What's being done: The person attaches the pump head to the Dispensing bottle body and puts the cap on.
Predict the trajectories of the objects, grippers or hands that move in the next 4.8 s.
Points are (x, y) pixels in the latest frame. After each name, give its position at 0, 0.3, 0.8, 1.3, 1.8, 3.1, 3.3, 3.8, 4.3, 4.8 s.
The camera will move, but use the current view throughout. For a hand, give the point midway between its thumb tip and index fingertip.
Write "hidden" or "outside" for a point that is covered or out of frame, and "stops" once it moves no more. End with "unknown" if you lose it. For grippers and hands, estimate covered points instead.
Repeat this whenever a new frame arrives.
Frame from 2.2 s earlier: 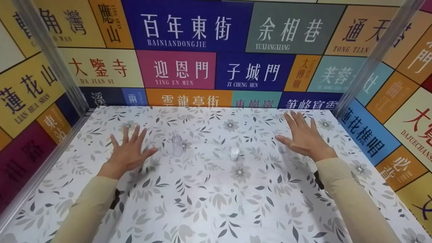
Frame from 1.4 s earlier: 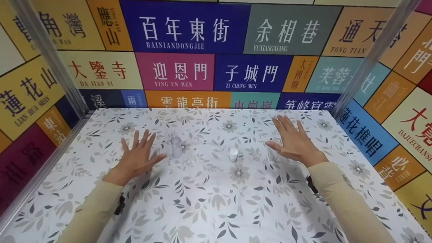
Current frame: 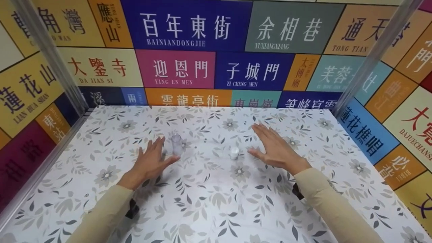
white pump head: (234, 152) (234, 152) (234, 152) (234, 152) (234, 152) (235, 150) (235, 150) (235, 150) (234, 146) (231, 142)
left hand: (175, 143) (176, 143) (181, 140) (181, 138) (182, 139) (183, 141) stops
right hand: (255, 135) (252, 138) (245, 142) (242, 142) (238, 145) (236, 147) (236, 147) (236, 146) (235, 144) (232, 139)

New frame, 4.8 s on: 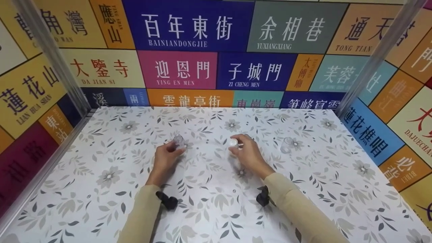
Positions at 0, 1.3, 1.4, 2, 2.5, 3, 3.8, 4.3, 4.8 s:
white pump head: (233, 143) (219, 131) (218, 130) (212, 129) (207, 129) (203, 129) (196, 129) (192, 128) (188, 128)
right hand: (234, 140) (222, 130) (221, 128) (214, 126) (209, 123) (205, 126) (196, 126) (193, 123) (192, 125)

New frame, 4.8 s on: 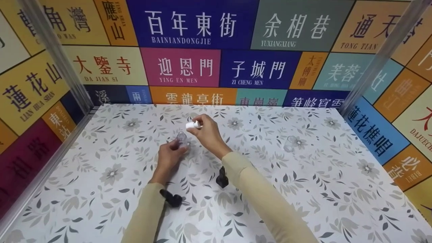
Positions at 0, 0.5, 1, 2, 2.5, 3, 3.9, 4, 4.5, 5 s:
white pump head: (192, 126) (187, 126) (184, 126) (179, 125) (179, 128) stops
right hand: (195, 122) (189, 119) (186, 122) (182, 122) stops

